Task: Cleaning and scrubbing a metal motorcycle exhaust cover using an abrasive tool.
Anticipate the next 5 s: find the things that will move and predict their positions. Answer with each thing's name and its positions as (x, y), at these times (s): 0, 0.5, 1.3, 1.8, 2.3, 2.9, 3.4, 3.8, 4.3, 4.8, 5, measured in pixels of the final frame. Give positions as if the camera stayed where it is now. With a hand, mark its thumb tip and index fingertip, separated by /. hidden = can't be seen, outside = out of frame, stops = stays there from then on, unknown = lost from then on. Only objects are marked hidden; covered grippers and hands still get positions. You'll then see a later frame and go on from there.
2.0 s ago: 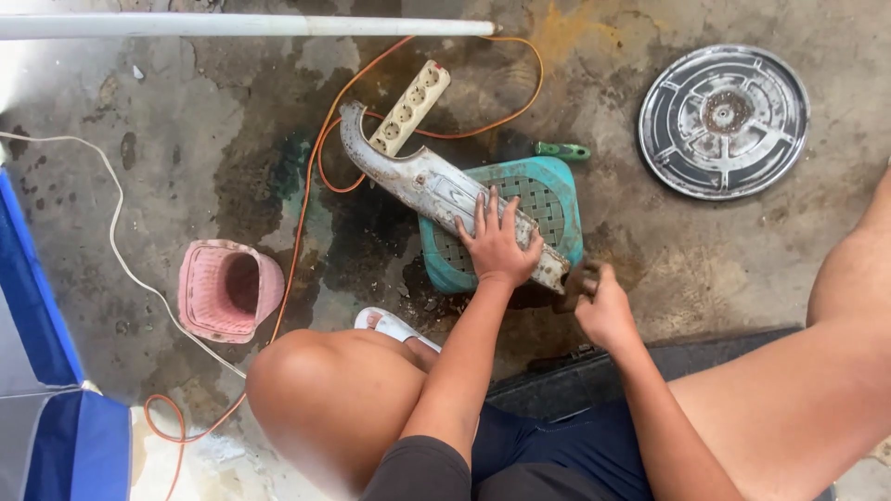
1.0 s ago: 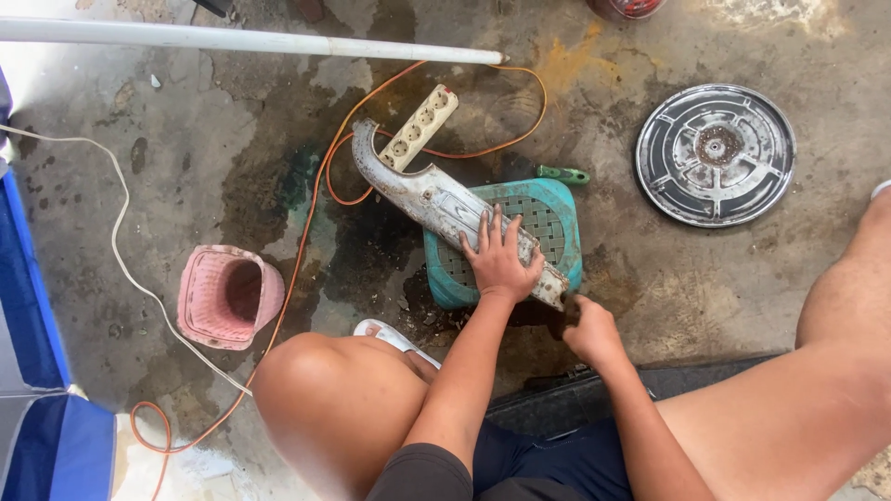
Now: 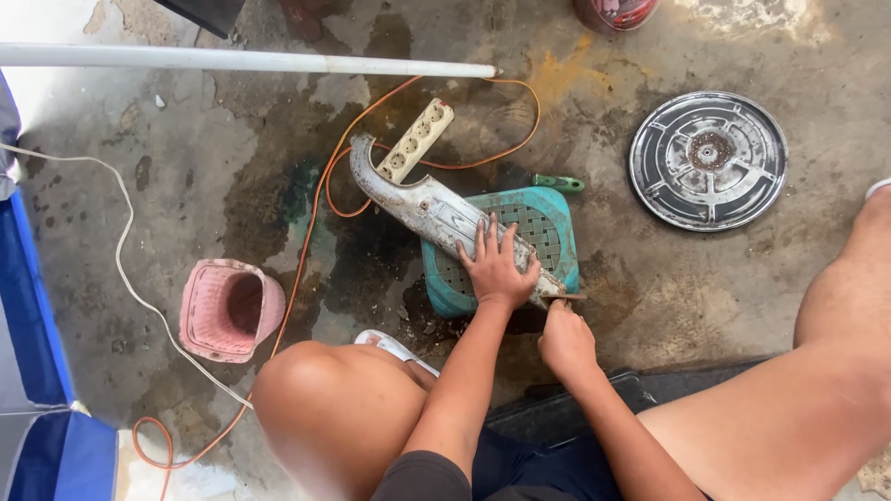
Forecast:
right hand: (556, 335)/(563, 306) (546, 339)/(564, 305) (513, 345)/(560, 302) (513, 346)/(565, 302) (512, 346)/(561, 303) (518, 338)/(565, 303) (518, 338)/(564, 303) (517, 336)/(564, 302) (518, 332)/(566, 299) (511, 338)/(557, 290) (509, 360)/(545, 304)

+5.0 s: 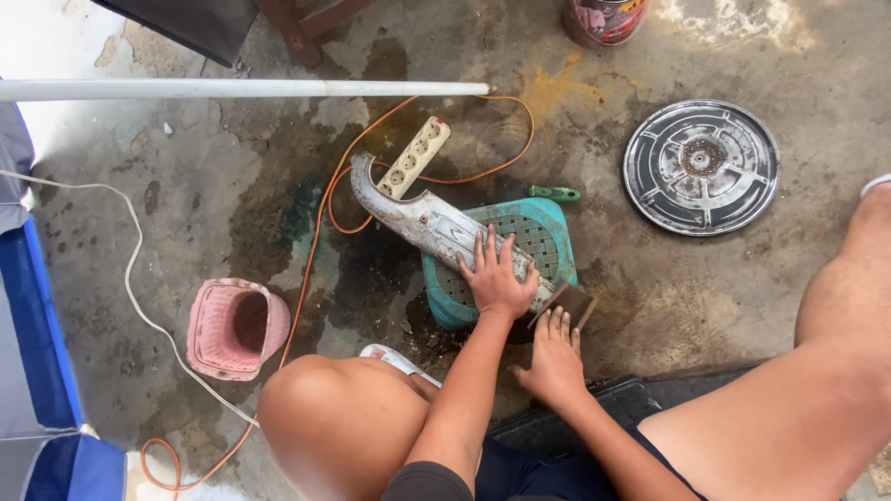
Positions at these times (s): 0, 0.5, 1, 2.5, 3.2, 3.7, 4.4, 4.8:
right hand: (511, 370)/(546, 314) (516, 376)/(548, 317) (519, 370)/(554, 312) (521, 352)/(559, 301) (520, 368)/(555, 312) (520, 367)/(552, 312) (522, 352)/(556, 305) (517, 367)/(548, 317)

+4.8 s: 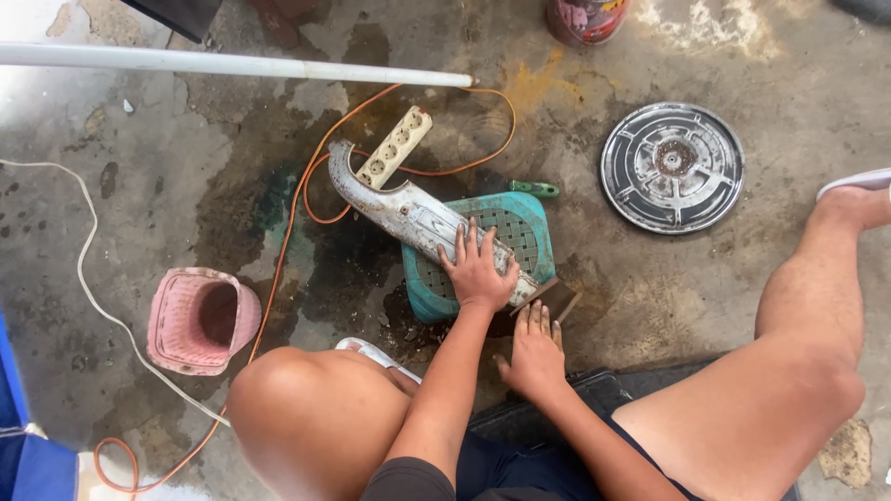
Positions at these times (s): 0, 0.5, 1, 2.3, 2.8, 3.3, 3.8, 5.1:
right hand: (495, 360)/(526, 310) (496, 347)/(529, 300) (495, 343)/(531, 296) (504, 338)/(540, 292) (500, 344)/(535, 297) (497, 355)/(530, 305) (500, 341)/(536, 295) (502, 340)/(537, 295)

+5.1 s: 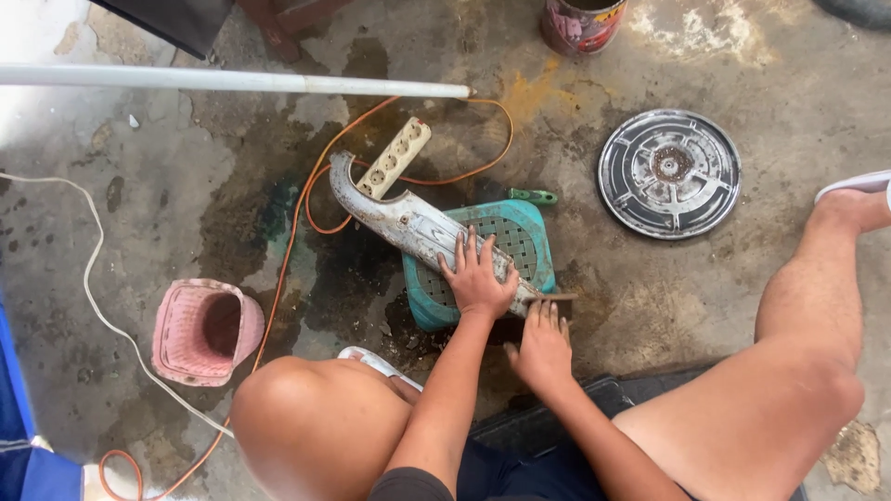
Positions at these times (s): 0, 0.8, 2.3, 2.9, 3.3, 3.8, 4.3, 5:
brown folded sandpaper: (553, 305) (578, 305) (552, 313) (553, 315) (557, 312) (570, 305) (555, 319) (557, 319)
right hand: (504, 349)/(538, 303) (582, 293)/(586, 279) (536, 343)/(532, 305) (534, 340)/(532, 306) (540, 325)/(537, 296) (576, 327)/(568, 296) (536, 358)/(541, 313) (533, 358)/(542, 313)

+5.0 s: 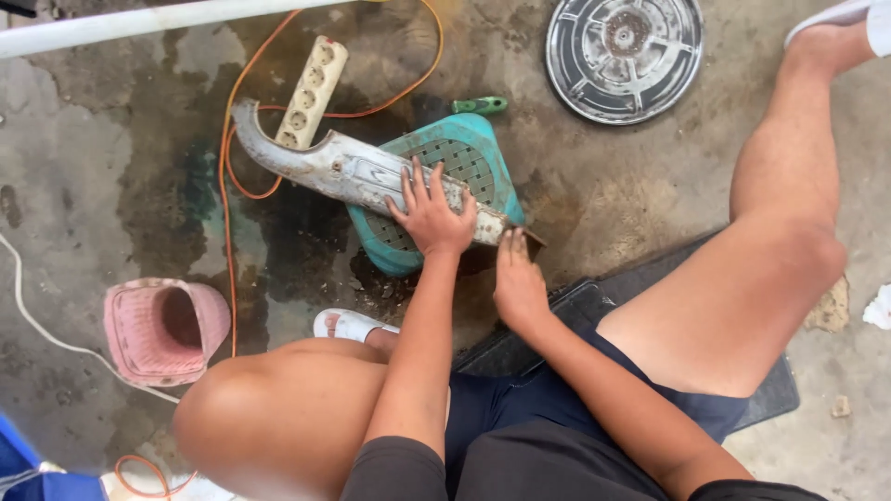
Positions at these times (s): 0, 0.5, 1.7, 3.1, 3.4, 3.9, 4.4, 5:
brown folded sandpaper: (525, 237) (527, 240) (520, 246) (519, 233) (526, 221) (528, 217) (525, 219) (520, 232)
right hand: (508, 281)/(508, 234) (511, 283)/(508, 232) (510, 296)/(507, 244) (500, 279)/(491, 235) (509, 268)/(503, 223) (511, 260)/(506, 216) (511, 259)/(508, 215) (510, 278)/(498, 234)

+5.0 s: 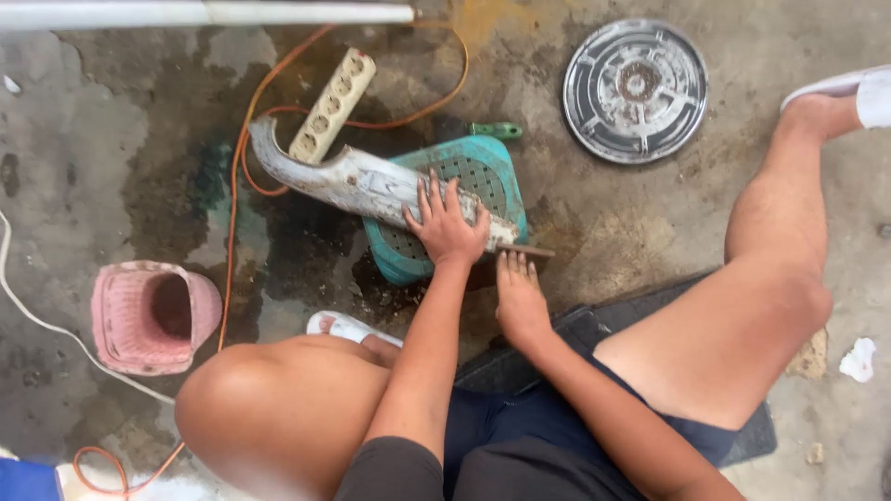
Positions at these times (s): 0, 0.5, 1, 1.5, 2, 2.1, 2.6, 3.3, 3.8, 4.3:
curved silver metal cover: (373, 188) (377, 190) (375, 189) (368, 193) (378, 194) (376, 197) (389, 215) (378, 250) (403, 256) (408, 266)
brown folded sandpaper: (525, 255) (548, 250) (523, 264) (515, 253) (510, 251) (512, 250) (540, 223) (533, 198) (510, 192) (491, 209)
left hand: (478, 209)/(456, 181) (478, 211)/(455, 183) (480, 209)/(455, 181) (469, 206)/(449, 182) (306, 178)/(312, 188) (282, 170)/(300, 184) (286, 176)/(300, 168) (309, 254)/(337, 223) (357, 260)/(378, 254) (365, 254)/(377, 251)
right hand: (511, 299)/(503, 254) (556, 251)/(552, 227) (510, 282)/(511, 251) (515, 260)/(506, 235) (512, 264)/(498, 245) (516, 258)/(502, 244) (544, 229)/(536, 209) (527, 223)/(524, 190) (498, 224)/(489, 192) (488, 237)/(477, 209)

